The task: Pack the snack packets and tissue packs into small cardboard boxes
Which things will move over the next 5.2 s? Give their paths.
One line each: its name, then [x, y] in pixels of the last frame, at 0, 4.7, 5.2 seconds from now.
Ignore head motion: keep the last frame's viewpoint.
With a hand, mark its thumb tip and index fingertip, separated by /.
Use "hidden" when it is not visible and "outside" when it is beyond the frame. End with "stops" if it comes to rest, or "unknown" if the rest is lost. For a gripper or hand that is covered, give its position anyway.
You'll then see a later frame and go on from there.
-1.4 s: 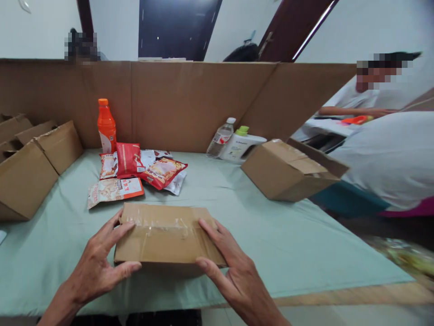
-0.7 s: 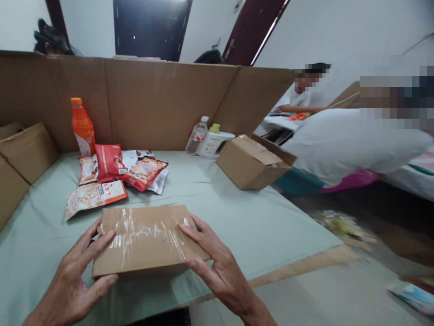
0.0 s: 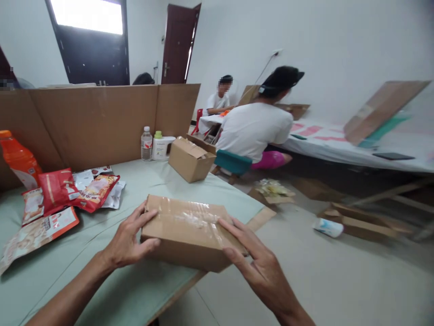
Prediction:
long taped cardboard box: [192, 233] [186, 204] [186, 204]
large red snack bag: [95, 192] [90, 201] [95, 197]
right hand: [224, 244]/[218, 221] [106, 202]/[113, 201] [105, 197]/[108, 199]

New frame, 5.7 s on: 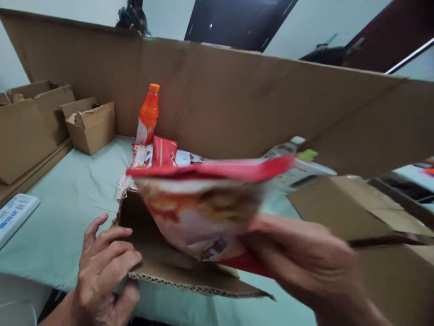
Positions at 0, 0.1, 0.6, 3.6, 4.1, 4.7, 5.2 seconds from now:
small cardboard box with torn flaps: [153, 249] [168, 261] [176, 244] [184, 253] [186, 258] [185, 266] [184, 259]
large red snack bag: [188, 210] [172, 229] [162, 239] [182, 258] stops
white pouch with maroon marks: [198, 181] [198, 181] [198, 181] [202, 185] [342, 195] [193, 259] [167, 232]
left hand: [125, 270]/[141, 264] [125, 270]/[141, 266] [129, 262]/[142, 262] [141, 271]/[160, 275] [135, 279]/[155, 283] [142, 273]/[159, 279] [127, 278]/[156, 273]

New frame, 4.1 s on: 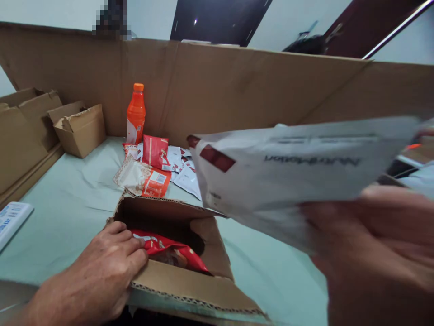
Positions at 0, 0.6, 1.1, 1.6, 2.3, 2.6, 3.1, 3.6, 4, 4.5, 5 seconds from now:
small cardboard box with torn flaps: [173, 249] [172, 256] [171, 250] [171, 250] [171, 240] stops
white pouch with maroon marks: [292, 177] [170, 245] [156, 227] [162, 229] stops
white pouch with maroon marks: [189, 180] [189, 180] [189, 180] [189, 180] [190, 181] [191, 186] [209, 190] [208, 192] [224, 199] [214, 199] [226, 205]
left hand: [126, 273]/[143, 275] [132, 268]/[148, 271] [118, 274]/[145, 266] [128, 274]/[144, 260] [138, 261]/[143, 252] [138, 268]/[145, 252] [139, 273]/[143, 255] [136, 264]/[144, 257] [140, 264]/[145, 259] [135, 262]/[147, 259] [131, 266]/[146, 259]
right hand: [289, 198]/[296, 195] [230, 263]/[201, 274] [176, 239]/[172, 245] [212, 226]/[193, 224] [199, 177]/[202, 177] [205, 181]/[207, 182] [219, 189]/[220, 189] [215, 189]/[214, 190] [228, 196]/[227, 196] [219, 195]/[222, 197] [241, 208]/[239, 205]

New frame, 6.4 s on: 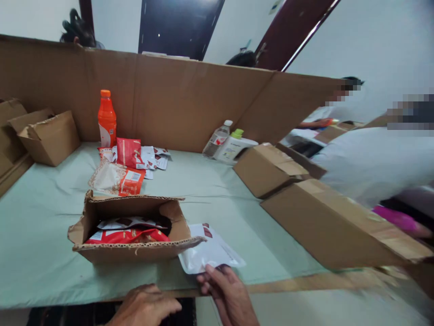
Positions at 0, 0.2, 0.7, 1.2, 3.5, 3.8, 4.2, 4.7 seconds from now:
small cardboard box with torn flaps: [132, 234] [132, 234] [132, 234] [132, 234] hidden [113, 222] [135, 215] [137, 221]
white pouch with maroon marks: [210, 251] [218, 279] [224, 306] outside [123, 223] [119, 219] [123, 213] [123, 213]
left hand: outside/[183, 323] [192, 320]/[193, 297] [195, 292]/[188, 282] [196, 314]/[192, 297] unknown
right hand: [205, 264]/[208, 272] [209, 295]/[206, 298] unknown

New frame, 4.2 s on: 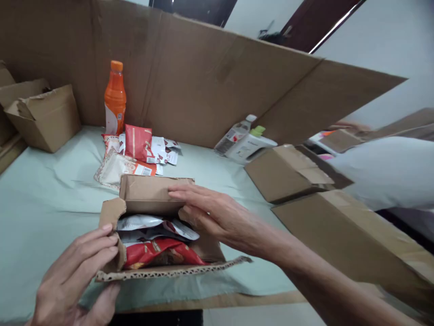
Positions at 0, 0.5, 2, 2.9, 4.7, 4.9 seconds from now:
small cardboard box with torn flaps: [163, 231] [161, 236] [192, 238] [265, 161] [262, 170] [262, 170]
smaller open cardboard box: [46, 119] [46, 119] [46, 119] hidden [127, 246] [129, 247]
left hand: [107, 274]/[121, 255] [105, 270]/[121, 256] [166, 252]/[180, 233] [193, 229]/[198, 217] [59, 299]/[76, 320] [72, 305]/outside
right hand: [187, 206]/[165, 197] [171, 192]/[169, 186] [223, 280]/[202, 232] [271, 158]/[289, 155] [166, 185]/[163, 180] [144, 171]/[146, 165]

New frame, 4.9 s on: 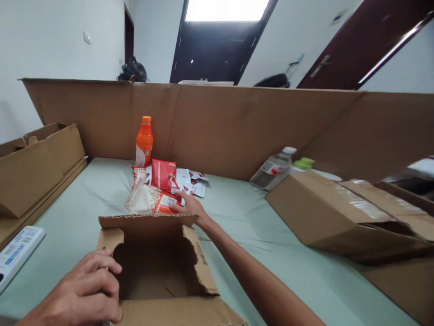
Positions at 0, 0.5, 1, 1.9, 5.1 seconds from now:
smaller open cardboard box: [156, 270] [161, 255] [168, 272] [168, 272] [181, 269]
beige and orange nut bag: [153, 201] [203, 184] hidden hidden hidden
left hand: [109, 306]/outside [108, 280]/[138, 282] outside [156, 311]/[165, 273] [118, 280]/[145, 275]
right hand: [172, 201]/[174, 195] [219, 195]/[219, 197] unknown

